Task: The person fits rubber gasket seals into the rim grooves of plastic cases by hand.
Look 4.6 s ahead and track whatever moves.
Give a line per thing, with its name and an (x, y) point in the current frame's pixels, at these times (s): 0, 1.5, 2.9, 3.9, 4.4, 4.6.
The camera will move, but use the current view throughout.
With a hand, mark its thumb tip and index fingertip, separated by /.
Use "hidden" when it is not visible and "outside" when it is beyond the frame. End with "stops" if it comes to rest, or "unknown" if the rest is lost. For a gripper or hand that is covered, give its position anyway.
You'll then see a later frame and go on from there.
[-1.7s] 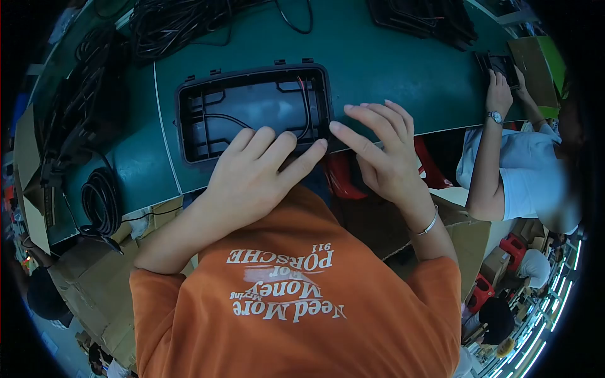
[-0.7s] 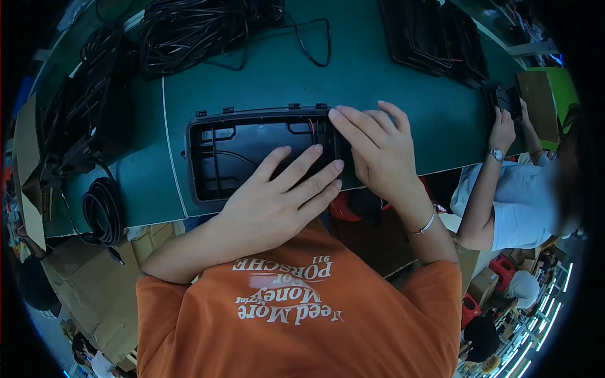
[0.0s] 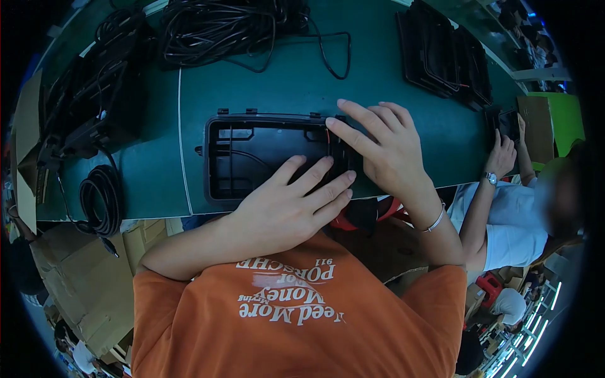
black plastic case with wire: (276, 156) (271, 158) (248, 160) (266, 162) (268, 162) (273, 160)
black rubber gasket loop: (276, 154) (278, 154) (263, 152) (275, 155) stops
left hand: (317, 214)/(345, 192) (222, 129)/(227, 103) (229, 134)/(217, 115) (230, 128)/(216, 113) stops
right hand: (364, 139)/(331, 121) (278, 119)/(284, 119) (222, 115)/(234, 116) (216, 113)/(230, 119) (220, 114)/(227, 114) (218, 117)/(226, 113)

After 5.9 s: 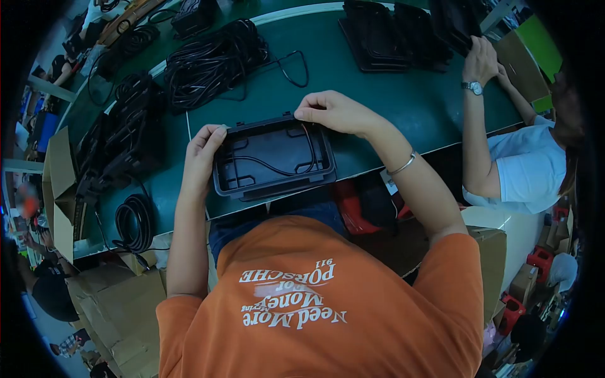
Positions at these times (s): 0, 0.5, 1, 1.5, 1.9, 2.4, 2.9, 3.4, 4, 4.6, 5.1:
black plastic case with wire: (272, 157) (289, 50) outside outside hidden hidden hidden hidden hidden hidden hidden
black plastic case with wire: (374, 34) (371, 34) (367, 33) (346, 44) (271, 150) (272, 144) stops
black rubber gasket loop: (293, 68) (293, 68) (293, 68) (293, 68) (293, 68) (288, 45) (331, 42) (294, 82) (291, 98) (272, 96) (239, 111)
black rubber gasket loop: (272, 155) (289, 48) outside hidden hidden hidden hidden hidden hidden hidden hidden
left hand: (223, 126)/(228, 133) (220, 21)/(229, 31) outside (297, 7)/outside (233, 167)/(224, 141) (215, 85)/(213, 61) outside (235, 64)/(249, 60) (265, 54)/(270, 51) (215, 58)/(237, 62) (163, 84)/(175, 71)
right hand: (293, 116)/(298, 122) (378, 2)/outside (354, 62)/(367, 42) (366, 90)/(360, 69) (309, 159)/(293, 143) (305, 25)/(307, 25) outside (321, 36)/(313, 29) (280, 53)/(272, 42) (287, 39)/(291, 47) (302, 83)/(295, 70)

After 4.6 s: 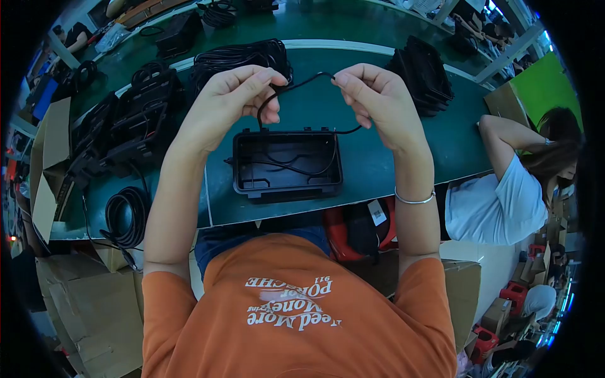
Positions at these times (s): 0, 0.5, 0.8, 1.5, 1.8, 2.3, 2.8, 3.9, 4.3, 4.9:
black rubber gasket loop: (307, 121) (295, 128) (303, 155) (286, 161) (291, 162) (291, 162) (294, 156) (292, 159) (293, 164) (296, 145)
left hand: (270, 74)/(283, 83) (254, 83)/(265, 76) (250, 129)/(249, 129) (241, 133)/(239, 135) (243, 134)/(241, 136) (235, 131)/(239, 134) (236, 136)/(235, 131) (230, 191)/(238, 184) (245, 123)/(241, 116) (277, 99)/(274, 102)
right hand: (336, 76)/(332, 82) (349, 118)/(343, 105) (350, 121)/(346, 120) (331, 132)/(332, 131) (334, 129)/(337, 129) (335, 135)/(339, 134) (352, 112)/(354, 112) (354, 185)/(349, 177) (343, 133)/(334, 131) (331, 124)/(320, 125)

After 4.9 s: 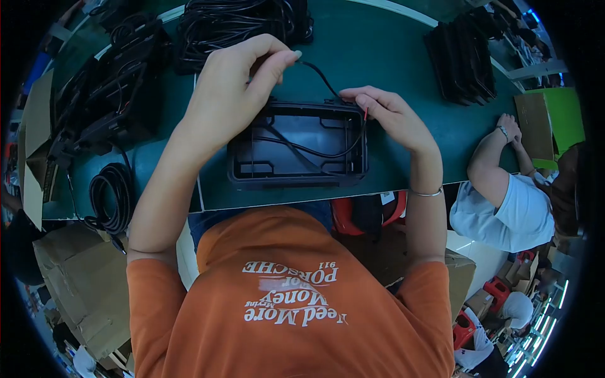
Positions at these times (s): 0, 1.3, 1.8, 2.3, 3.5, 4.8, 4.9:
black plastic case with wire: (299, 142) (300, 151) (291, 153) (286, 152) (291, 149) stops
black rubber gasket loop: (310, 118) (298, 147) (284, 150) (281, 149) (283, 144) (284, 152) (284, 153)
left hand: (293, 61)/(287, 62) (246, 103)/(239, 105) (245, 100)/(244, 101) (234, 130)/(230, 116) (236, 138)/(232, 136) (208, 151)/(236, 146) (207, 148)/(236, 144)
right hand: (357, 96)/(343, 95) (365, 105)/(363, 104) (277, 118)/(280, 106) (282, 112)/(287, 103) (244, 106)/(250, 108) (252, 188)/(249, 182) (255, 190)/(248, 182)

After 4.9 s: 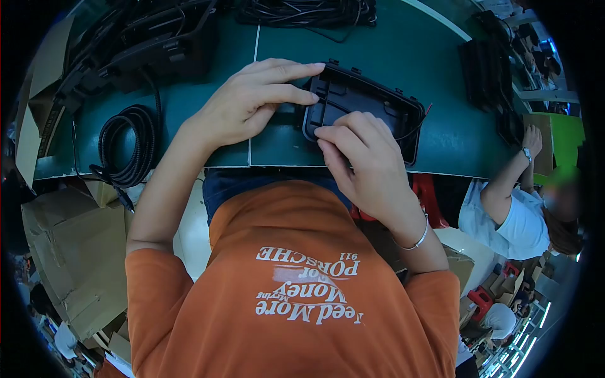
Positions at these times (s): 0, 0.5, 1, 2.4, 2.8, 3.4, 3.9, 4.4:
left hand: (271, 97)/(311, 98) (295, 140)/(306, 121) (291, 137)/(313, 131) (314, 146)/(348, 140) (327, 148)/(354, 135) (348, 164)/(377, 147) (356, 161)/(385, 154) (368, 171)/(396, 159)
right hand: (327, 146)/(325, 134) (337, 155)/(325, 136) (355, 161)/(331, 142) (380, 160)/(371, 146) (389, 168)/(387, 151) (393, 168)/(395, 153) (398, 171)/(397, 160) (410, 154)/(405, 141)

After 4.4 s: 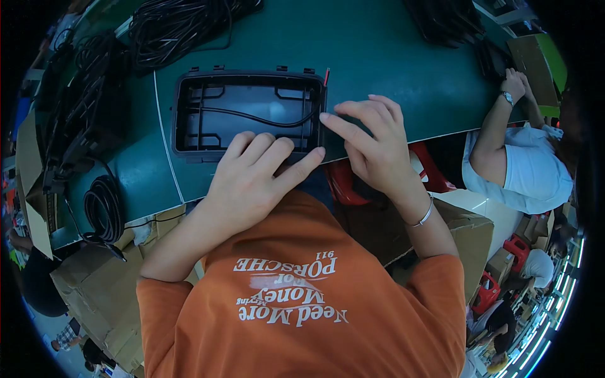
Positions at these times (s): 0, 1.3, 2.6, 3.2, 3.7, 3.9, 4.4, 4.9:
black plastic case with wire: (249, 114) (247, 116) (261, 117) (233, 109) (230, 113) (232, 114) (239, 113) (247, 118)
black rubber gasket loop: (249, 114) (247, 116) (261, 115) (232, 107) (228, 110) (231, 111) (237, 110) (246, 116)
left hand: (286, 175)/(315, 151) (291, 178)/(314, 152) (222, 111)/(220, 52) (188, 111)/(168, 51) (189, 114)/(162, 53) (188, 113)/(164, 52) (185, 111)/(167, 53) (195, 100)/(203, 92)
right hand: (344, 135)/(324, 124) (337, 113)/(309, 103) (308, 106)/(276, 78) (251, 111)/(219, 75) (230, 107)/(196, 79) (231, 104)/(197, 77) (236, 86)/(201, 75) (256, 80)/(230, 68)

